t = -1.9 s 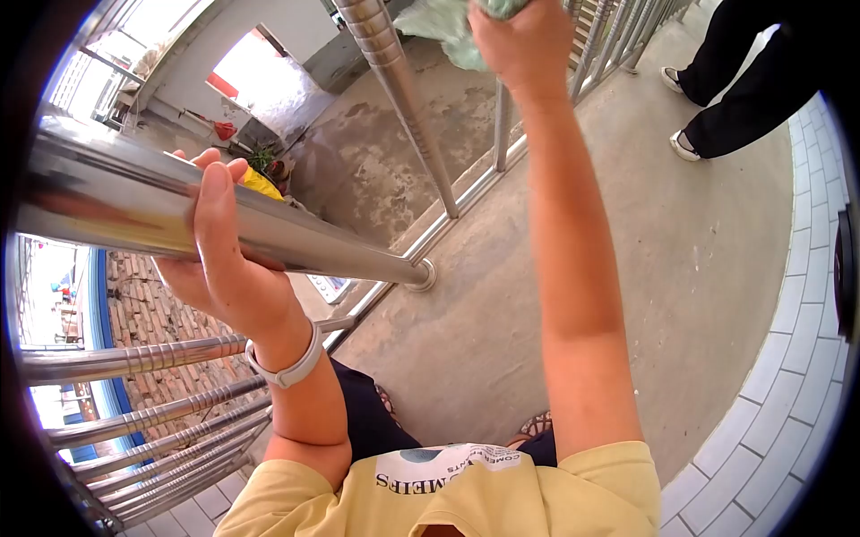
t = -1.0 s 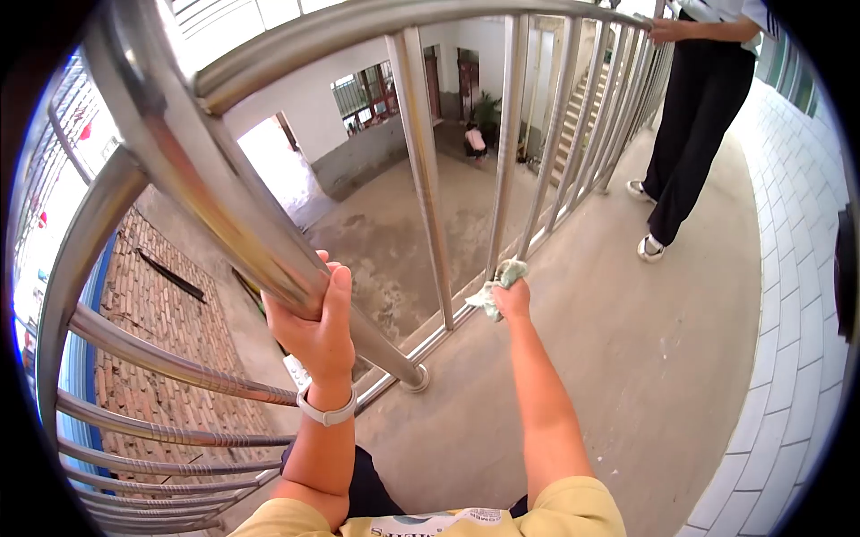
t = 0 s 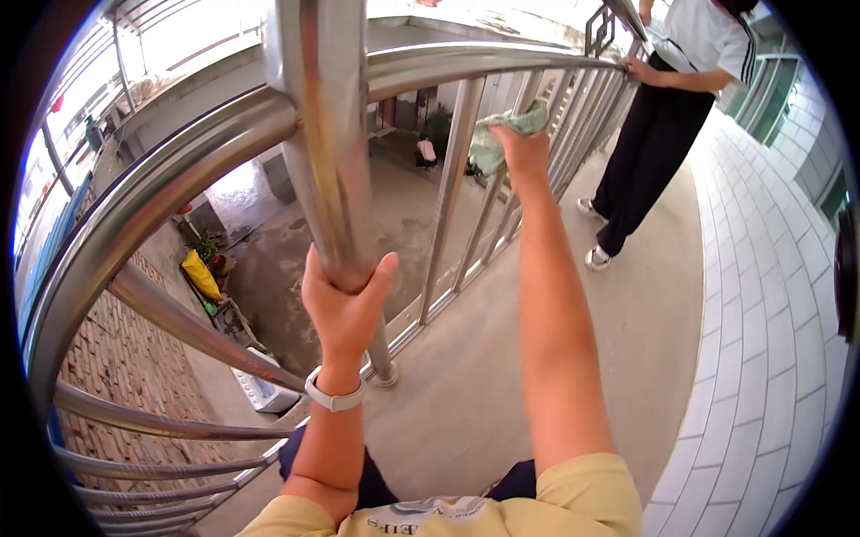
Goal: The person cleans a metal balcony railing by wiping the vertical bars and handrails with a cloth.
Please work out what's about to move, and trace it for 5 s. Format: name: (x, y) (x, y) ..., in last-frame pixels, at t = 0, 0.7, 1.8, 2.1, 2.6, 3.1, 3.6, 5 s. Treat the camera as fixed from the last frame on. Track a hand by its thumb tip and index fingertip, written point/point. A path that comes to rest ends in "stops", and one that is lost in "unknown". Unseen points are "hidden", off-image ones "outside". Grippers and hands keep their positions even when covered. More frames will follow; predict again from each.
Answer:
light green cloth: (500, 136) (479, 183) (476, 258) (509, 283) (469, 279) (465, 278) (466, 288) (463, 285)
left hand: (387, 256)/(361, 239) (395, 263)/(369, 239) (383, 277)/(339, 251) (379, 275)/(340, 253) stops
right hand: (499, 120)/(501, 118) (480, 172)/(478, 170) (466, 264)/(471, 254) (512, 276)/(511, 270) (460, 270)/(462, 269) stops

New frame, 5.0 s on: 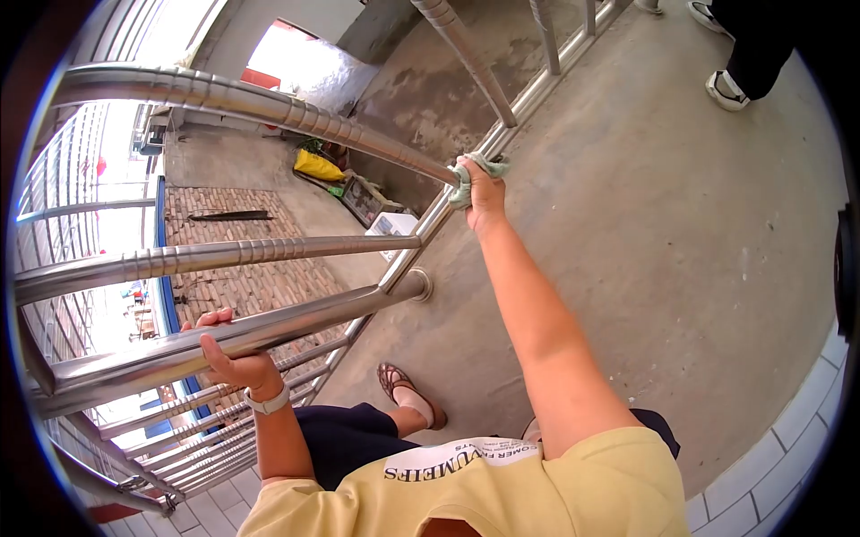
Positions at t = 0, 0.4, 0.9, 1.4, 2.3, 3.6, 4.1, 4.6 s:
light green cloth: (473, 176) (494, 186) (504, 166) (439, 261) outside (538, 115) (548, 81) (536, 110)
right hand: (462, 157)/(468, 154) (527, 162)/(508, 158) (527, 146)/(505, 142) (436, 229)/(429, 237) (393, 12)/outside (535, 93)/(529, 96) (527, 70)/(540, 72) (510, 98)/(517, 97)

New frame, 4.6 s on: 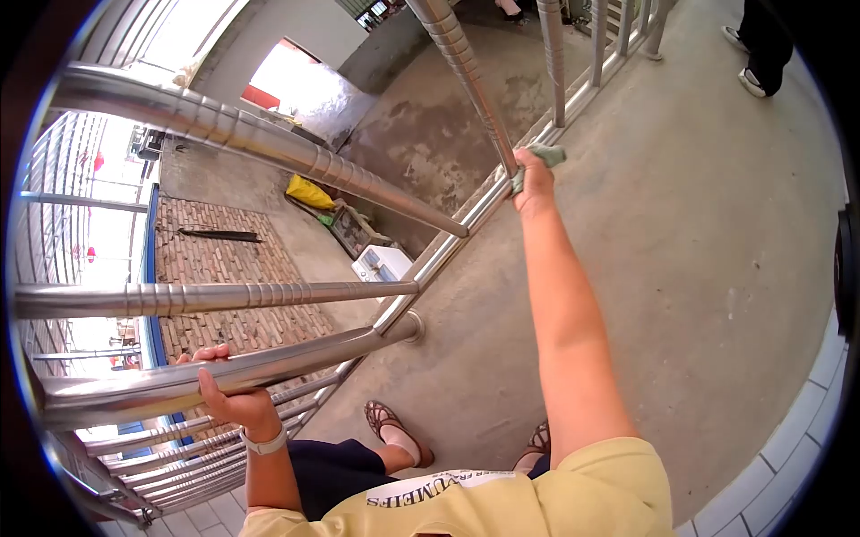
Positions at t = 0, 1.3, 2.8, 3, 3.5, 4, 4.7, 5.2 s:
light green cloth: (539, 161) (552, 135) (503, 152) (515, 129) (498, 163) (496, 159) (567, 194) (509, 206)
right hand: (514, 148)/(520, 147) (545, 114)/(545, 116) (528, 148)/(521, 136) (536, 128)/(528, 118) (517, 143)/(518, 143) (516, 145)/(506, 147) (580, 189)/(573, 174) (518, 184)/(508, 186)

